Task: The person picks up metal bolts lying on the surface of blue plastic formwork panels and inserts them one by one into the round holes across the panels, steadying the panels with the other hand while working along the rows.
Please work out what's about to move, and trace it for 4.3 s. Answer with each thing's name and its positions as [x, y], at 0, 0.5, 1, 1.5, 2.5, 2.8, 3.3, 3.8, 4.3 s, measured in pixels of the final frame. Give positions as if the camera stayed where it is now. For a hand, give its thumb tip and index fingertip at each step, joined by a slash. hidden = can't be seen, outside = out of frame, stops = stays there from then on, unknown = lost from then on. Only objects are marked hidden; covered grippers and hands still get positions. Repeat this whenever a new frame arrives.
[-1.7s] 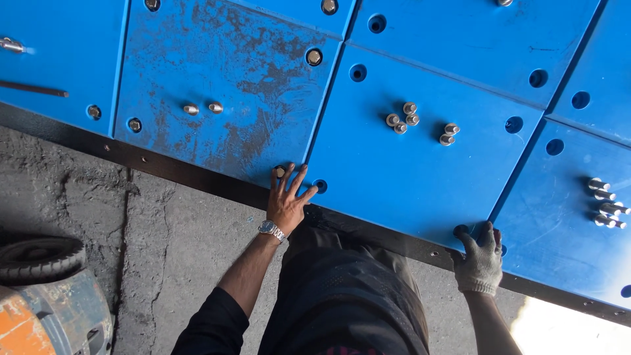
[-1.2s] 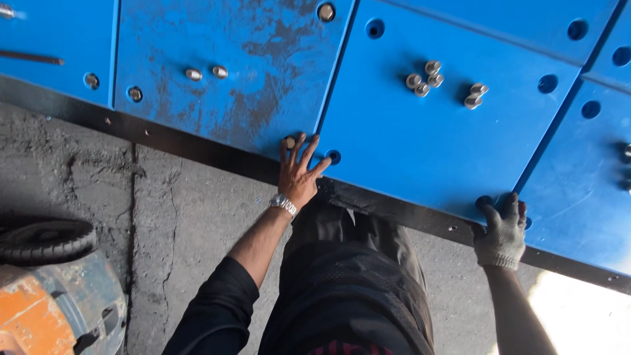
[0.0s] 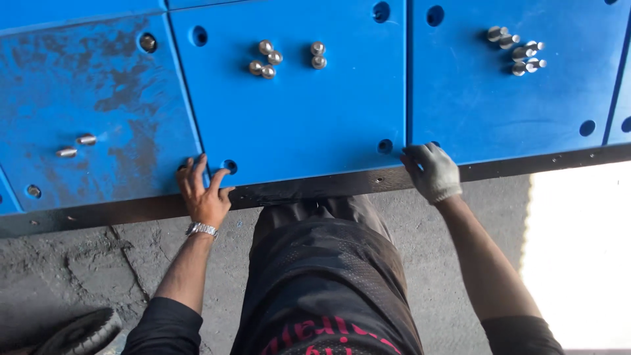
steel hex bolt: [255, 68] [255, 68] [255, 68] [255, 68] [255, 68] [255, 68] [255, 68] [246, 54] [161, 25]
steel hex bolt: [318, 62] [318, 62] [318, 62] [318, 62] [318, 62] [318, 62] [318, 62] [304, 46] [325, 13]
blue plastic panel: [296, 89] [292, 96] [288, 96] [296, 102] [288, 93] [283, 90] [272, 75] stops
left hand: [226, 187]/[226, 174] [233, 193]/[227, 179] [225, 196]/[223, 182] [229, 192]/[231, 176] [232, 154]/[218, 146] [237, 138]/[229, 137] [251, 76]/[231, 63] [246, 55]/[238, 47] [164, 32]/[158, 17]
right hand: [402, 157]/[408, 155] [413, 201]/[413, 198] [388, 168]/[388, 148] [388, 164]/[388, 141] [359, 10]/[363, 8] [353, 21]/[357, 21] [316, 63]/[322, 44] [299, 55]/[314, 40] [319, 14]/[327, 11]

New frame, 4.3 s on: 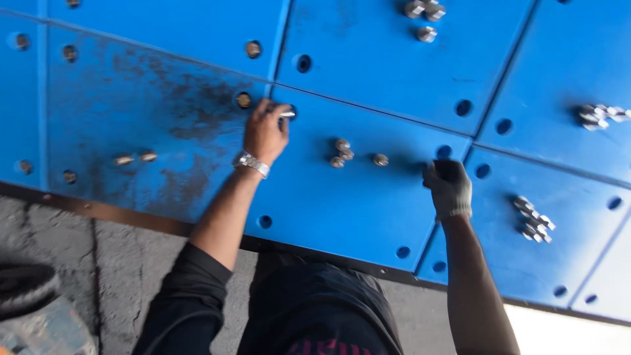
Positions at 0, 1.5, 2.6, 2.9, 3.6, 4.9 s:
steel hex bolt: [431, 167] hidden [431, 156] stops
right hand: [427, 168]/[433, 166] [434, 152]/[453, 153] [429, 163]/[442, 153] [432, 163]/[436, 154] [426, 150]/[444, 149] [432, 155]/[448, 151]

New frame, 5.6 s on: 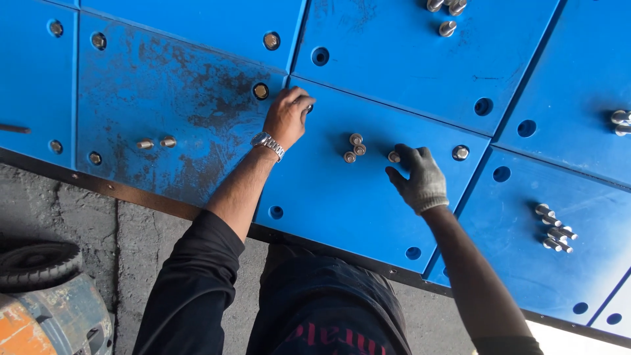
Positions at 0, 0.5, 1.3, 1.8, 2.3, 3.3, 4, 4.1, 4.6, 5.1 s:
steel hex bolt: [309, 106] [305, 101] [305, 100] [300, 90] [312, 93] [319, 99] stops
steel hex bolt: [460, 153] [460, 153] [460, 153] [460, 153] [460, 153] [453, 141] [464, 141] [472, 147] stops
steel hex bolt: [394, 156] [405, 179] [420, 230] [413, 243] [416, 249] [418, 250] [418, 245] [415, 247] [418, 245] [423, 249]
left hand: [305, 109]/[311, 101] [307, 111]/[302, 104] [302, 106]/[302, 97] [296, 97]/[299, 88] [301, 98]/[306, 91] [438, 148]/[440, 144] [446, 150]/[454, 147] [439, 163]/[447, 158] [331, 222]/[331, 218] [316, 218]/[315, 214]
right hand: [388, 171]/[399, 150] [403, 182]/[405, 179] [418, 233]/[419, 230] [407, 247]/[421, 244] [411, 253]/[422, 252] [416, 250]/[423, 250] [415, 253]/[422, 245] [414, 255]/[423, 245] [416, 245]/[424, 240] [424, 243]/[432, 255]

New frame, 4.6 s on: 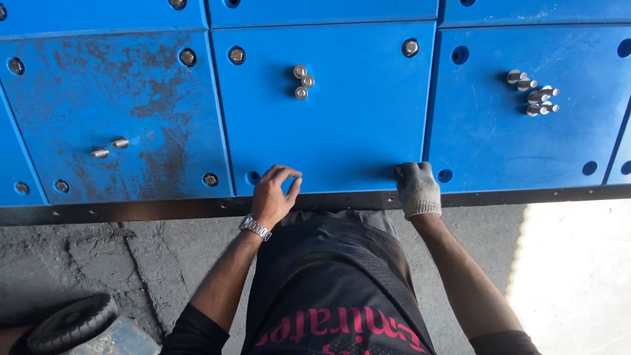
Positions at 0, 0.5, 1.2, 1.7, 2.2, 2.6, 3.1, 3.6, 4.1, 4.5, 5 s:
steel hex bolt: [401, 173] [408, 176] [408, 173] [408, 174] [405, 169] [401, 163] [399, 155] [396, 155] [393, 154] [390, 159] [389, 163]
steel hex bolt: [301, 93] [301, 93] [301, 93] [307, 101] [236, 166] [242, 166] [243, 157] [241, 161] [241, 158] [241, 165] [238, 171]
left hand: [300, 178]/[298, 174] [285, 179]/[283, 175] [286, 148]/[285, 143] [314, 106]/[309, 98] [252, 163]/[247, 156] [248, 168]/[244, 156] [253, 159]/[252, 154] [252, 160]/[245, 160] [247, 165]/[250, 154] [250, 171]/[249, 163] [248, 177]/[250, 171]
right hand: [397, 173]/[404, 165] [406, 168]/[420, 177] [405, 169]/[424, 175] [406, 167]/[422, 176] [403, 161]/[423, 171] [402, 153]/[415, 172] [390, 163]/[405, 166] [387, 164]/[397, 169] [388, 164]/[402, 161] [386, 164]/[404, 154] [385, 171]/[399, 158]

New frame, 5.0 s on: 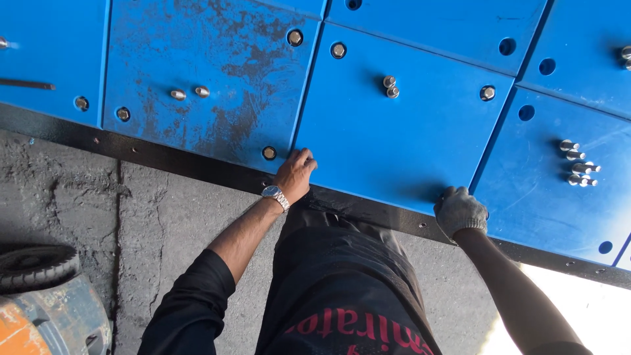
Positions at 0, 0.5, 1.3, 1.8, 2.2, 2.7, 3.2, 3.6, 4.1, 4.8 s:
pair of steel bolts: [390, 87] [390, 87] [390, 87] [390, 87] [390, 87] [390, 87] [402, 159] [400, 189] [397, 190] [382, 186]
left hand: [308, 171]/[312, 165] [309, 176]/[311, 170] [317, 173]/[319, 168] [333, 76]/[329, 70] [330, 81]/[334, 68] [366, 104]/[381, 86] [387, 173]/[390, 171] [384, 202]/[391, 198] [374, 198]/[383, 190] [398, 218]/[402, 201]
right hand: [438, 203]/[452, 195] [442, 202]/[456, 205] [459, 185]/[462, 181] [482, 121]/[488, 106] [474, 108]/[489, 105] [477, 113]/[486, 99] [478, 109]/[490, 101] [480, 111]/[493, 104] [491, 103]/[503, 120] [479, 250]/[479, 255]

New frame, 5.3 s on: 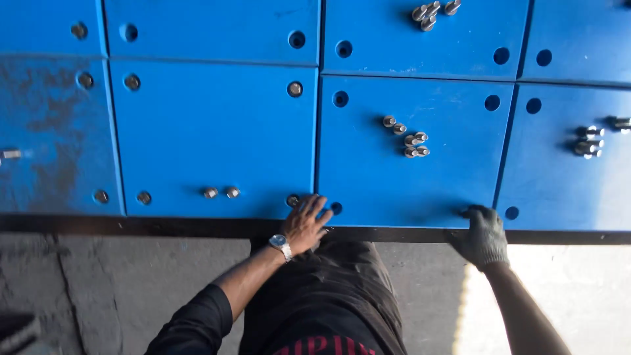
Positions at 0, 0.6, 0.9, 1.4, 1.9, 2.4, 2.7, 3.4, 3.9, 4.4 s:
blue plastic panel: [412, 154] [417, 159] [426, 164] [425, 158] [415, 141] [413, 133] [399, 130] [391, 150] stops
left hand: [327, 235]/[330, 212] [328, 231]/[331, 216] [328, 228]/[333, 218] [323, 226]/[332, 217] [319, 215]/[327, 202] [315, 205]/[325, 193] [313, 210]/[319, 196] [307, 226]/[308, 214] [305, 226]/[307, 214] [306, 225]/[311, 210]
right hand: [451, 230]/[470, 213] [468, 238]/[473, 217] [467, 244]/[473, 222] [466, 240]/[472, 219] [465, 228]/[469, 207] [461, 220]/[468, 199] [461, 218]/[463, 195] [460, 222]/[458, 204] [460, 223]/[455, 202] [463, 218]/[458, 196]

